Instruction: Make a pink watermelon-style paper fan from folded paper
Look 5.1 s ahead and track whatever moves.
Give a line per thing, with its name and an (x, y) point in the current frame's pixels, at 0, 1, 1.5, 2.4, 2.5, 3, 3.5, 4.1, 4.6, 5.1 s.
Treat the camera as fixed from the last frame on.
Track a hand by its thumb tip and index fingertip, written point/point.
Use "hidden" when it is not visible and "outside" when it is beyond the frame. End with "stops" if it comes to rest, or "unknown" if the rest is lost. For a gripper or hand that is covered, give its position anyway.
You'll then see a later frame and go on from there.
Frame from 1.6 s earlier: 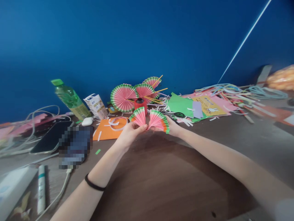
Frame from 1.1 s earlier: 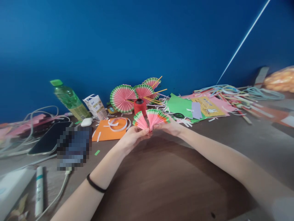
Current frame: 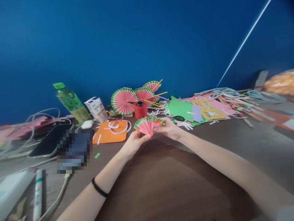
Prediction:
pink and green pleated paper fan piece: (149, 125) (148, 128) (151, 128) (149, 131) (149, 131) (153, 124) (155, 120) (153, 122) (154, 121) (151, 126)
left hand: (152, 136)/(153, 133) (154, 138)/(153, 137) (155, 144)/(156, 140) (151, 144)/(150, 145) (150, 144)/(150, 145) (153, 142)/(153, 133) (149, 132)/(149, 131) (149, 134)/(150, 134) (149, 134)/(149, 140) (153, 136)/(149, 143)
right hand: (154, 131)/(151, 127) (152, 135)/(149, 130) (153, 136)/(148, 129) (154, 139)/(143, 117) (154, 137)/(143, 118) (155, 127)/(150, 118) (158, 123)/(153, 113) (157, 124)/(151, 115) (157, 123)/(151, 113) (154, 128)/(148, 120)

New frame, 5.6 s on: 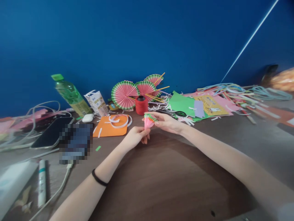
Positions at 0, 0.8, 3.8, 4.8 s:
pink and green pleated paper fan piece: (148, 122) (148, 126) (146, 124) (143, 124)
left hand: (152, 130)/(148, 138) (153, 134)/(152, 142) (149, 130)/(151, 135) (145, 130)/(143, 136)
right hand: (155, 124)/(145, 115) (150, 120)/(145, 118) (155, 124)/(151, 100) (146, 124)/(139, 116)

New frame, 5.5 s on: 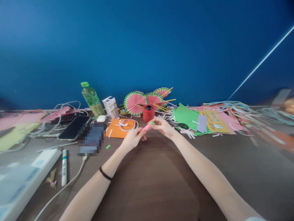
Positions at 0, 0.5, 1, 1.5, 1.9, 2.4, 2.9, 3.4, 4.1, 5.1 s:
pink and green pleated paper fan piece: (147, 128) (148, 129) (141, 126) (137, 124) (139, 128) (142, 129) stops
yellow booklet: (215, 122) (215, 122) (215, 122) (215, 122) (215, 122) (215, 122) (215, 122) (213, 115) (213, 118) (209, 108)
left hand: (146, 132)/(147, 134) (142, 135)/(141, 127) (136, 129)/(136, 129) (133, 127)/(132, 128) (134, 129)/(132, 127) (134, 130)/(133, 124) (132, 130)/(133, 125) stops
right hand: (150, 127)/(149, 124) (153, 133)/(149, 124) (155, 128)/(151, 121) (198, 123)/(198, 118) (193, 121)/(191, 116) (200, 131)/(196, 131) (203, 133)/(196, 129) (202, 124)/(200, 125) (200, 127)/(195, 123) (203, 111)/(202, 114)

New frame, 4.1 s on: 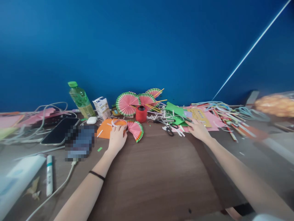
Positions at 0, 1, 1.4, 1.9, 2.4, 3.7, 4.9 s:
single green paper sheet: hidden hidden hidden hidden hidden (186, 115) (154, 132)
stack of green papers with purple scrap: (178, 113) (181, 113) (181, 111) (180, 112) (182, 112) (181, 107) (185, 117)
yellow booklet: (200, 116) (196, 107) (198, 111) (201, 116) (200, 115) hidden (205, 118)
right hand: (190, 126)/(185, 122) (192, 111)/(191, 113) (192, 111)/(191, 112) (189, 123)/(187, 119) (187, 121)/(184, 123) (191, 115)/(191, 118) (159, 149)/(156, 149)

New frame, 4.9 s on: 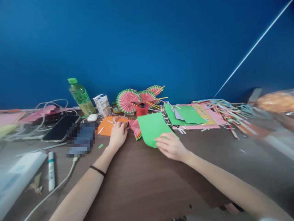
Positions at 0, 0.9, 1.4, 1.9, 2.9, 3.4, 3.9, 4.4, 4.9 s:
pink and green pleated paper fan piece: (135, 128) (139, 126) (139, 128) (138, 118) (115, 120) stops
single green paper sheet: (155, 129) (155, 156) (151, 174) (151, 174) (147, 143) (146, 139) (148, 140) (148, 136) (151, 138)
left hand: (125, 129)/(127, 124) (138, 135)/(142, 131) (131, 131)/(138, 126) (132, 123)/(135, 121) (137, 157)/(136, 159) (139, 157)/(138, 159) (135, 154)/(133, 158) (136, 141)/(137, 141) (137, 153)/(141, 154)
right hand: (159, 146)/(156, 146) (176, 161)/(173, 161) (167, 159)/(170, 157) (165, 156)/(167, 157) (166, 140)/(165, 142) (166, 136)/(166, 138) (161, 149)/(163, 153) (163, 134)/(162, 136) (166, 151)/(161, 144)

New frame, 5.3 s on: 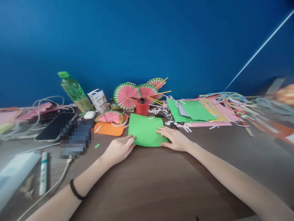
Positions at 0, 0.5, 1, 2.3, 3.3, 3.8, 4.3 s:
left hand: (133, 145)/(135, 143) (134, 147)/(136, 148) (137, 147)/(135, 151) stops
right hand: (161, 145)/(157, 136) (159, 145)/(161, 146) (158, 143)/(165, 145) (160, 143)/(166, 145) stops

